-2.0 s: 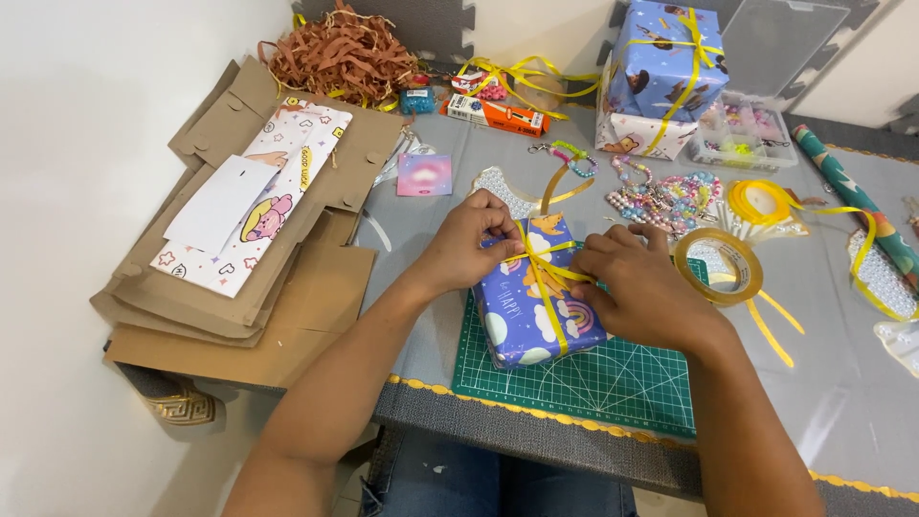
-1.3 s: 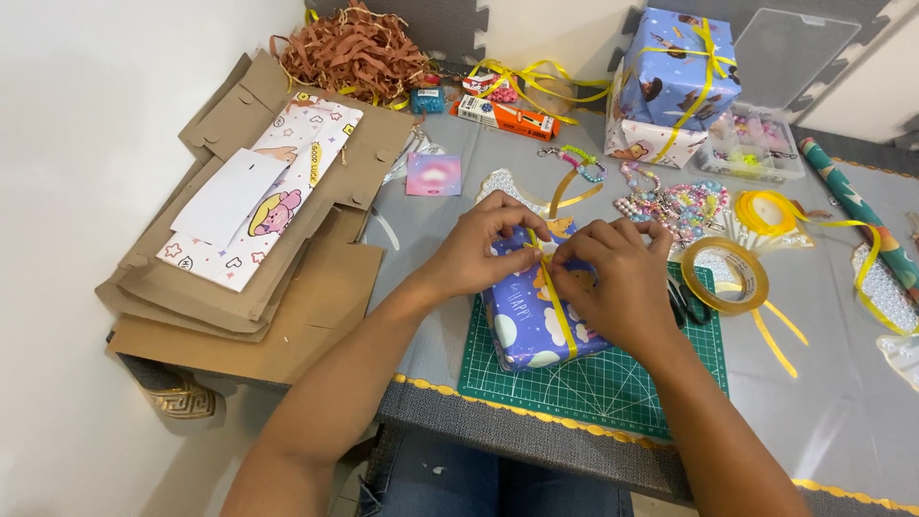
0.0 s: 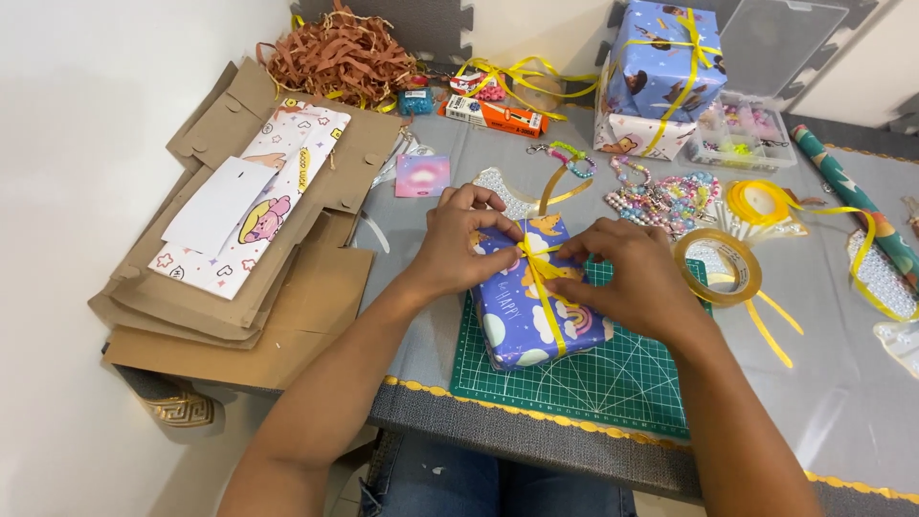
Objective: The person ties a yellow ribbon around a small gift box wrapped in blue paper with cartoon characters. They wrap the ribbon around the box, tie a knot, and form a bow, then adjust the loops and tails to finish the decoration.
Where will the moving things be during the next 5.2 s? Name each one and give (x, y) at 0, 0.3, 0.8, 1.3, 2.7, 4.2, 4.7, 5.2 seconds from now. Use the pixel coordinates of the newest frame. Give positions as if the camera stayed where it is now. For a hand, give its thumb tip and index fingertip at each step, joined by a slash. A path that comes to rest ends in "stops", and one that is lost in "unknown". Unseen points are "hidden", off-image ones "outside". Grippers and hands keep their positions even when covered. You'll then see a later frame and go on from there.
blue gift box with rainbow and bear print: (537, 293) (537, 293) (537, 293) (537, 293) (537, 293) (551, 217) (542, 237) (536, 240)
yellow ribbon tied in a bow: (531, 257) (531, 255) (530, 256) (528, 259) (528, 259) (548, 239) (539, 263) (533, 265)
left hand: (515, 254)/(517, 241) (514, 249)/(517, 241) (516, 243)/(514, 243) (513, 248)/(509, 248) (501, 255)/(504, 271) (524, 238)/(478, 159) (528, 247)/(527, 199) (527, 253)/(516, 194)
right hand: (554, 288)/(561, 260) (558, 298)/(559, 276) (567, 286)/(565, 286) (566, 291)/(559, 289) (563, 261)/(584, 258) (554, 271)/(577, 193) (577, 248)/(574, 197) (568, 257)/(578, 196)

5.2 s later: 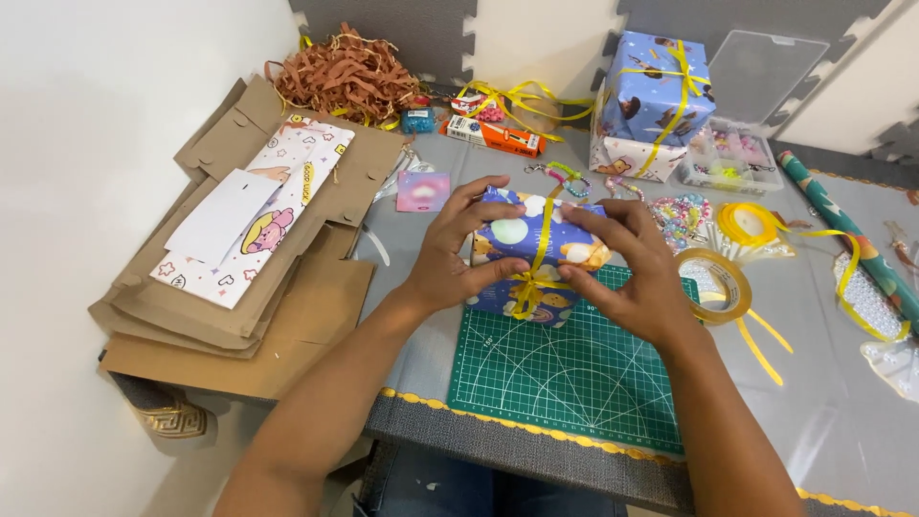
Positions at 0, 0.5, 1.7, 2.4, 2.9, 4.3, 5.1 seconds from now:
blue gift box with rainbow and bear print: (534, 256) (527, 253) (535, 228) (579, 190) (571, 192) (590, 183) (532, 244)
yellow ribbon tied in a bow: (531, 280) (523, 267) (537, 217) (604, 168) (609, 164) (604, 182) (533, 225)
left hand: (526, 268)/(516, 211) (510, 251)/(498, 177) (479, 207)/(459, 153) (514, 242)/(513, 204) (527, 265)/(520, 213) (552, 282)/(547, 288) (503, 212)/(506, 208)
right hand: (565, 273)/(575, 214) (598, 241)/(587, 220) (541, 265)/(555, 228) (606, 205)/(579, 216) (616, 203)/(577, 214) (567, 229)/(597, 216) (544, 266)/(545, 248)

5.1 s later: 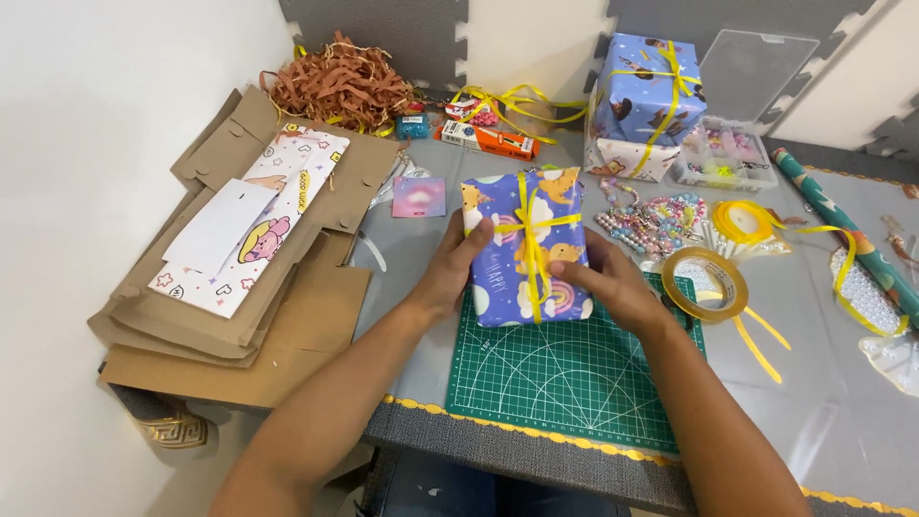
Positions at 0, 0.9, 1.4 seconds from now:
blue gift box with rainbow and bear print: (527, 246) (531, 269) (542, 225)
yellow ribbon tied in a bow: (527, 227) (536, 258) (545, 204)
left hand: (496, 214)/(501, 210) (488, 231)/(493, 200) (525, 252)/(502, 216)
right hand: (538, 268)/(540, 249) (583, 233)/(581, 195) (612, 216)/(614, 191)

